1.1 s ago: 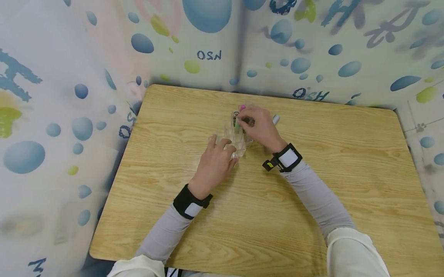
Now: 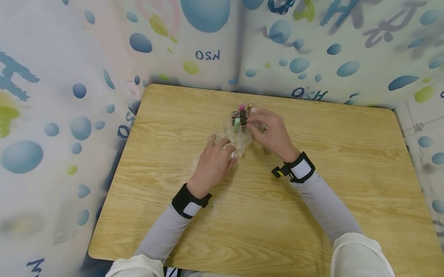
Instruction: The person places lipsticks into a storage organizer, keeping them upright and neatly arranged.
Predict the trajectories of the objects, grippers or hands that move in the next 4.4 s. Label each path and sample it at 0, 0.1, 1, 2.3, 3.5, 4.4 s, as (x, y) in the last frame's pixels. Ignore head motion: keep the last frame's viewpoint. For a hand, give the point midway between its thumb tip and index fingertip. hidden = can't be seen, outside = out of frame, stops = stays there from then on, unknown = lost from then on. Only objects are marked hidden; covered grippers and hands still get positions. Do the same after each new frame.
beige-pink lipstick tube: hidden hidden (268, 141) (268, 151) (263, 167) (264, 166)
left hand: (230, 154) (231, 154) (251, 163) (249, 161) (251, 167) (253, 169)
right hand: (244, 124) (247, 126) (266, 140) (267, 153) (259, 170) (262, 165)

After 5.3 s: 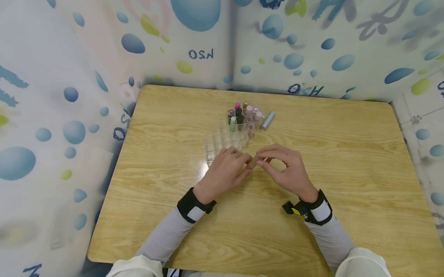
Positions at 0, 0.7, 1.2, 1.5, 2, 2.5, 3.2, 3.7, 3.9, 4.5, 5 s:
beige-pink lipstick tube: (254, 161) (250, 150) (247, 138) (243, 128) (242, 121) (241, 124) (242, 129) stops
left hand: (248, 167) (234, 152) (228, 151) (228, 152) (227, 152) (227, 153) (228, 153) (228, 153) (228, 153) (228, 152) (237, 154)
right hand: (254, 161) (250, 148) (247, 134) (242, 125) (241, 119) (238, 123) (238, 125) (238, 126) (238, 126) (243, 127) (261, 130)

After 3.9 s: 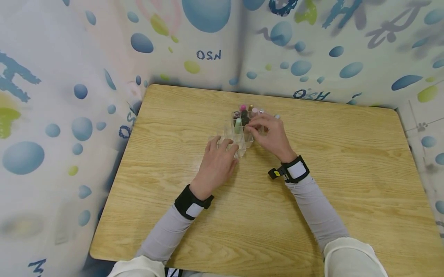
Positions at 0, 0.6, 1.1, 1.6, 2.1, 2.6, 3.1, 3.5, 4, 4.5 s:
silver lipstick tube: (277, 118) (277, 118) (277, 118) (282, 125) (281, 128) (286, 139) (289, 160) (291, 170) stops
left hand: (233, 154) (233, 153) (242, 155) (256, 165) (254, 163) (253, 162) (254, 162) (255, 163) stops
right hand: (244, 127) (249, 129) (267, 132) (272, 123) (272, 129) (273, 139) (267, 158) (262, 166) (258, 166) (259, 164)

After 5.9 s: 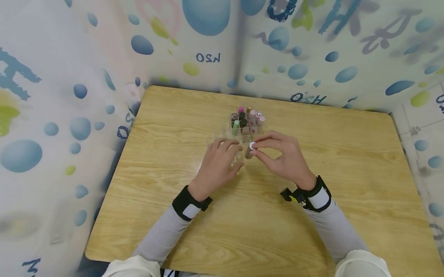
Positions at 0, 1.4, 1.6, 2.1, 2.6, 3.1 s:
silver lipstick tube: (250, 150) (230, 121) (229, 119) (226, 121) (226, 125) (225, 127)
right hand: (248, 152) (226, 118) (225, 117) (222, 118) (221, 122) (220, 124)

